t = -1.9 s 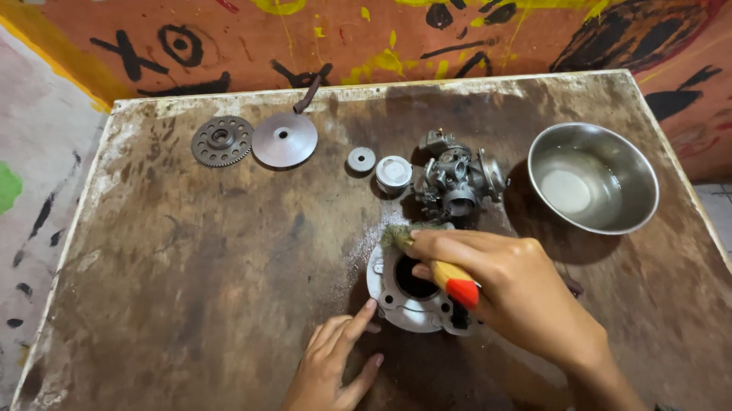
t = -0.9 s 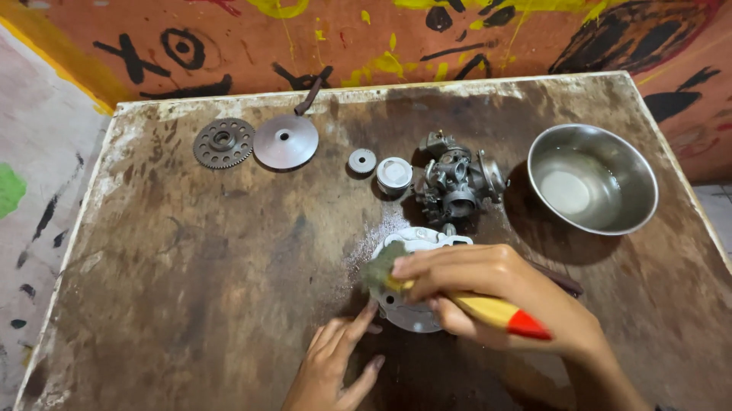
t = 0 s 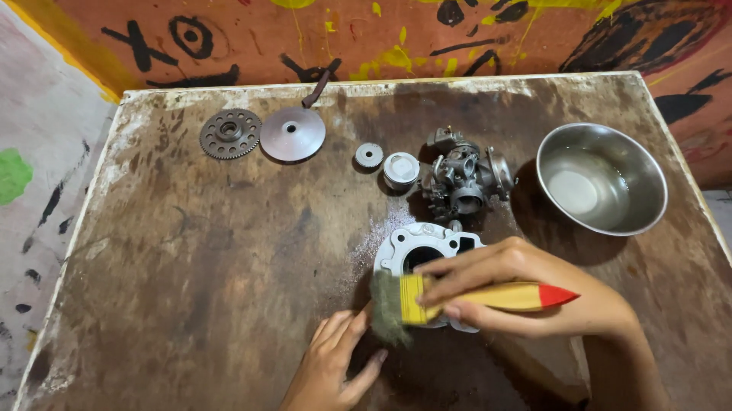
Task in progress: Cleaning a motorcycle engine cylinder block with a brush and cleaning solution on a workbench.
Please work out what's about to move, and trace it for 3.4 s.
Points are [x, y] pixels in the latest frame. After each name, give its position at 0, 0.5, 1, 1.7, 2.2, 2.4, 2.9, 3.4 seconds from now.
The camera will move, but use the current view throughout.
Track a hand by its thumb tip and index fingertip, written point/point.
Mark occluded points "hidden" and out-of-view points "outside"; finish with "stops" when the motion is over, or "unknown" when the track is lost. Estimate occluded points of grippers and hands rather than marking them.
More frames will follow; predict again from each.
yellow paintbrush with red tip: [471, 298] [472, 278] [468, 257] [459, 289] [455, 302] [452, 271] [473, 267] [498, 268]
right hand: [455, 309]/[431, 293] [456, 290]/[443, 280] [451, 276]/[439, 261] [438, 291]/[426, 279] [435, 304]/[419, 293] [435, 287]/[420, 270] [454, 285]/[437, 275] [477, 293]/[455, 287]

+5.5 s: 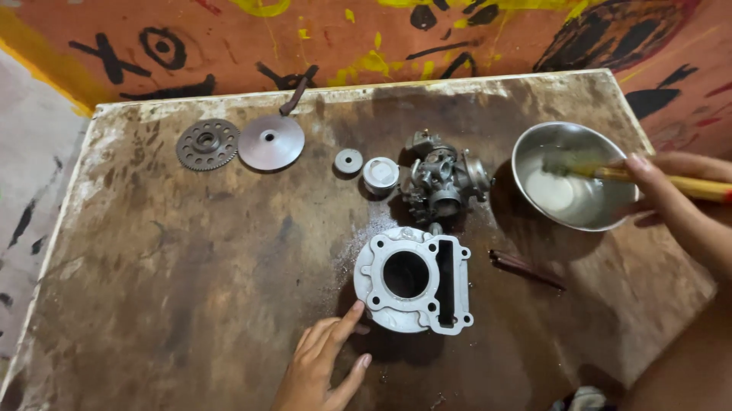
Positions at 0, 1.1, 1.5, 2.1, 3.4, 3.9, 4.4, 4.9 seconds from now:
yellow paintbrush with red tip: [635, 177] [625, 191] [618, 201] [427, 295] [437, 270] [454, 314] [435, 352] [400, 267]
right hand: [638, 157]/[626, 158] [607, 182]/[615, 178] [575, 195]/[564, 182] [388, 295]/[376, 260] [403, 277]/[383, 245] [404, 319]/[380, 306] [392, 371]/[374, 328] [385, 306]/[377, 286]

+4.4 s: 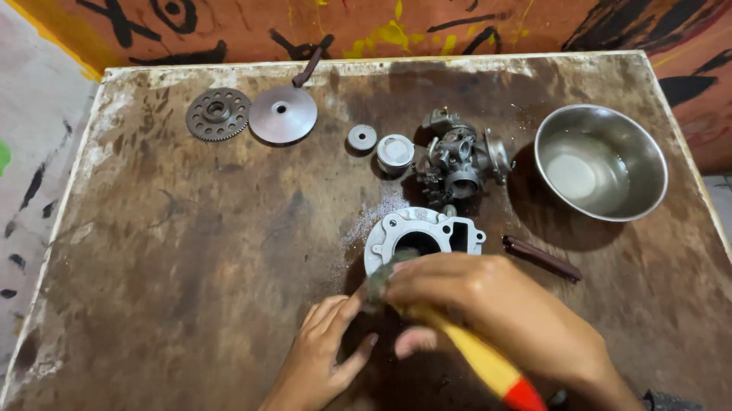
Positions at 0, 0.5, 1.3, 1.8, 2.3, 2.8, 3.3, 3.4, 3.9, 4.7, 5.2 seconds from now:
yellow paintbrush with red tip: [452, 329] [417, 242] [448, 271] [461, 217] [430, 254] [430, 244] [451, 296] [456, 268] [461, 279] [475, 241] [471, 241]
right hand: [406, 345]/[389, 302] [400, 281]/[393, 261] [436, 298]/[417, 273] [422, 226]/[417, 200] [412, 248]/[397, 221] [405, 245]/[387, 221] [400, 282]/[389, 273] [403, 258]/[395, 245] [411, 277]/[398, 262] [423, 241]/[414, 226] [421, 241]/[415, 234]

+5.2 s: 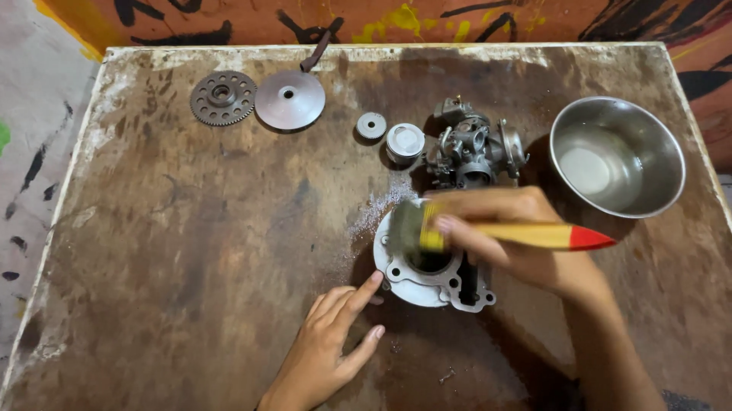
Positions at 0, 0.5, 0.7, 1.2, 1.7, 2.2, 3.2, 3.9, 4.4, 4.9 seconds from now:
yellow paintbrush with red tip: [498, 232] [501, 256] [512, 232] [495, 218] [488, 235] [490, 261] [495, 247] [494, 222] [488, 214] [484, 252]
right hand: [444, 230]/[437, 223] [441, 253]/[430, 247] [455, 232]/[441, 221] [442, 216]/[432, 213] [438, 236]/[429, 231] [432, 269]/[427, 260] [440, 248]/[433, 246] [447, 223]/[436, 225] [442, 215]/[431, 213] [430, 257]/[424, 251]

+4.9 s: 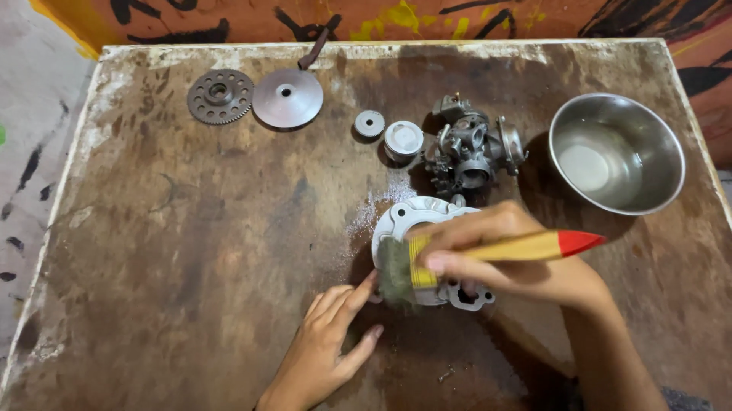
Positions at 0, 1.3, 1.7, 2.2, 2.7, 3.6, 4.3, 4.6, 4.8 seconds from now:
yellow paintbrush with red tip: [486, 251] [476, 235] [499, 246] [479, 242] [485, 236] [513, 227] [535, 195] [563, 197] [509, 203]
right hand: [432, 257]/[425, 251] [431, 230]/[424, 215] [453, 235]/[440, 223] [435, 238]/[427, 226] [436, 238]/[427, 224] [458, 228]/[448, 214] [481, 192]/[469, 188] [502, 197]/[490, 191] [467, 199]/[456, 191]

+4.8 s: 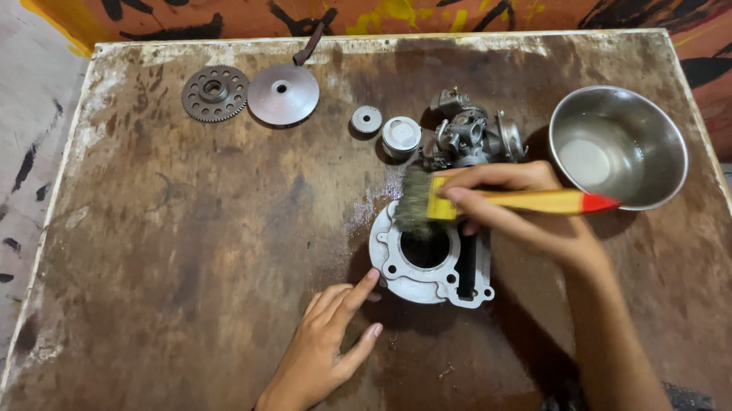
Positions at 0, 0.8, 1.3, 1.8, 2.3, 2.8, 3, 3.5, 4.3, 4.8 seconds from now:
yellow paintbrush with red tip: [503, 200] [553, 218] [532, 213] [520, 268] [527, 217] [508, 249] [508, 228] [487, 234] [500, 216] [477, 243]
right hand: [461, 196]/[450, 187] [466, 229]/[462, 226] [457, 212]/[462, 213] [445, 275]/[454, 255] [451, 247]/[465, 221] [446, 276]/[447, 256] [449, 260]/[451, 243] [422, 263]/[427, 235] [480, 229]/[472, 210] [456, 246]/[469, 237]

